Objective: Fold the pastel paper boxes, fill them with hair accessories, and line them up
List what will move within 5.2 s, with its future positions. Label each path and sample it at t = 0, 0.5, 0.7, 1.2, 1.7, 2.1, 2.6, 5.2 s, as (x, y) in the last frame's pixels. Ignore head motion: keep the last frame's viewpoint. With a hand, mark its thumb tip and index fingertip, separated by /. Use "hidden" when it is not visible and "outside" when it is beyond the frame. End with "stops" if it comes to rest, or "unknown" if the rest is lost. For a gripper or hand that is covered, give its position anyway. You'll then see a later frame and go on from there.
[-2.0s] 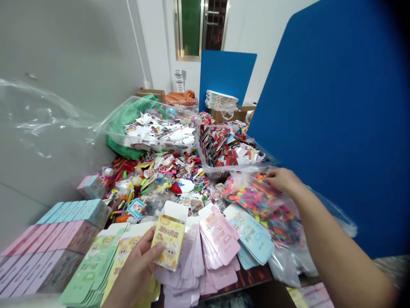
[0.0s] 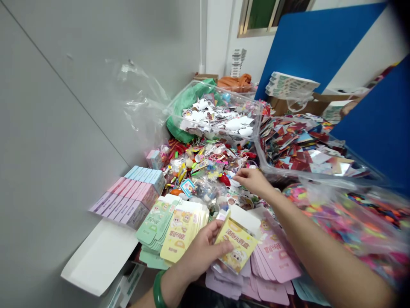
yellow paper box: (236, 242) (218, 224) (220, 224) (228, 225) (230, 226) (228, 226) (235, 226) (90, 229)
red hair clip: (225, 181) (240, 175) (255, 185) (241, 220) hidden hidden hidden hidden
left hand: (236, 244)/(233, 228) (219, 225)/(216, 214) (223, 225)/(218, 214) (234, 232)/(232, 219) (239, 238)/(236, 221) (235, 234)/(236, 228) (235, 238)/(236, 220) (84, 241)/(83, 234)
right hand: (232, 178)/(235, 181) (248, 172)/(240, 172) (260, 176)/(250, 177) (246, 226)/(228, 210) (239, 226)/(238, 233) (240, 223)/(235, 222) (244, 227)/(243, 222) (214, 224)/(215, 222)

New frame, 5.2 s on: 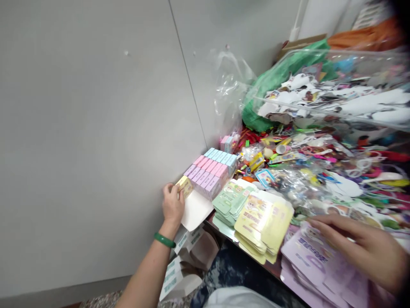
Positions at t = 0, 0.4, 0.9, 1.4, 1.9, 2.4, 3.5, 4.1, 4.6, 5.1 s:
yellow paper box: (255, 218) (255, 218) (263, 219) (272, 215) (347, 256) (367, 263) (370, 269) (364, 260) (343, 259) (340, 259)
left hand: (182, 192)/(181, 187) (231, 205)/(228, 195) (259, 219)/(252, 194) (265, 205)/(259, 191) (389, 291)/(403, 284) outside/(347, 201) outside/(407, 277) outside/(396, 268) (394, 282)/(369, 267) (385, 286)/(366, 268)
right hand: (312, 225)/(307, 224) (289, 206)/(283, 205) (282, 207)/(286, 217) (295, 207)/(298, 211) (391, 247)/(381, 246) outside/(398, 229) outside/(406, 253) outside/(404, 250) (382, 251)/(372, 232) (371, 256)/(370, 235)

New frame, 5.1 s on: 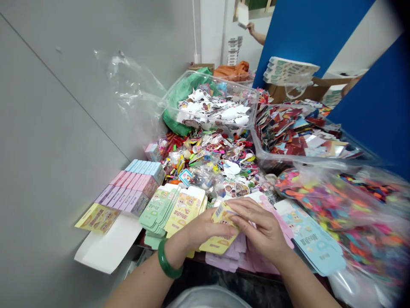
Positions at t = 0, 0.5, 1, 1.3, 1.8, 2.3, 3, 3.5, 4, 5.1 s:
yellow paper box: (221, 228) (223, 231) (222, 233) (227, 238) (208, 201) (222, 221) (224, 205) (228, 206) (227, 207) (229, 213)
clear packet with trinket: hidden hidden hidden hidden (243, 185) (247, 181) (251, 171) hidden hidden hidden
left hand: (238, 235)/(234, 226) (237, 233)/(236, 223) (237, 223)/(236, 218) (227, 235)/(231, 212) (209, 204)/(203, 188) (215, 221)/(213, 211) (222, 207)/(222, 194) (226, 205)/(223, 193) (224, 207)/(225, 195) (224, 217)/(224, 201)
right hand: (233, 217)/(225, 206) (238, 214)/(230, 206) (238, 211)/(235, 206) (234, 203)/(233, 208) (240, 187)/(245, 184) (246, 177)/(250, 182) (258, 167)/(258, 173) (279, 146)/(278, 150) unknown

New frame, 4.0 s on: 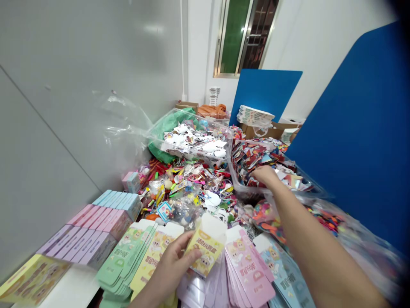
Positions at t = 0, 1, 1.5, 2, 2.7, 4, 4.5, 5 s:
yellow paper box: (206, 249) (207, 256) (203, 282) (204, 277) (203, 262) (200, 269) (202, 270) (206, 267)
cartoon girl picture card: hidden (264, 179) (245, 216) (222, 261) hidden hidden hidden hidden
neon yellow and pink hair clip: hidden hidden hidden hidden hidden hidden (306, 209) (317, 208)
left hand: (202, 249)/(204, 233) (201, 263)/(203, 241) (195, 287)/(198, 262) (197, 277)/(200, 254) (196, 261)/(197, 248) (197, 261)/(193, 245) (199, 263)/(195, 246) (202, 260)/(199, 244)

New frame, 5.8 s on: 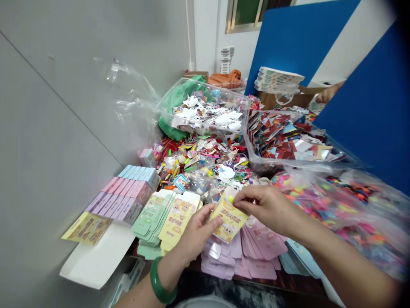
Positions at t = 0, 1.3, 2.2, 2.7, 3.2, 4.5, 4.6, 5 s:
yellow paper box: (228, 219) (223, 226) (223, 229) (218, 210) (220, 217) (221, 222) (219, 220) (215, 219)
neon yellow and pink hair clip: (231, 200) (228, 208) (227, 211) (226, 199) hidden hidden hidden hidden
blue hair clip: hidden hidden (226, 180) (232, 174) (237, 163) (219, 209) (220, 209) hidden
left hand: (225, 218)/(225, 206) (227, 231)/(227, 216) (225, 235)/(225, 219) (221, 218)/(218, 204) (223, 215)/(223, 206) (226, 229)/(222, 212) (223, 226)/(219, 212) (217, 222)/(215, 210)
right hand: (238, 203)/(234, 208) (221, 172)/(216, 167) (223, 168)/(223, 168) (222, 164)/(223, 167) (247, 154)/(249, 155) (226, 202)/(223, 204) (225, 202)/(222, 204) (238, 179)/(236, 182)

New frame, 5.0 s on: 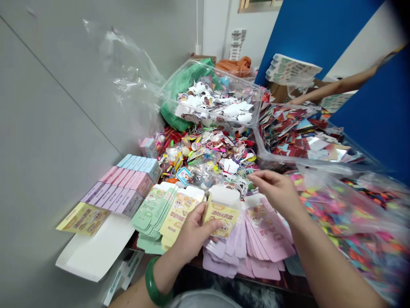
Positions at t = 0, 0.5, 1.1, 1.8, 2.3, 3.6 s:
yellow paper box: (222, 218) (221, 218) (228, 217) (229, 214) (232, 214) (233, 212)
small clear accessory packet: hidden (248, 178) (237, 188) (230, 199) hidden hidden
left hand: (225, 222)/(221, 208) (224, 223)/(219, 209) (233, 223)/(227, 209) (232, 221)/(227, 206) stops
right hand: (248, 176)/(244, 179) (254, 167)/(251, 170) (252, 182)/(250, 186) (248, 198)/(249, 201) (234, 207)/(232, 205) (240, 216)/(235, 211)

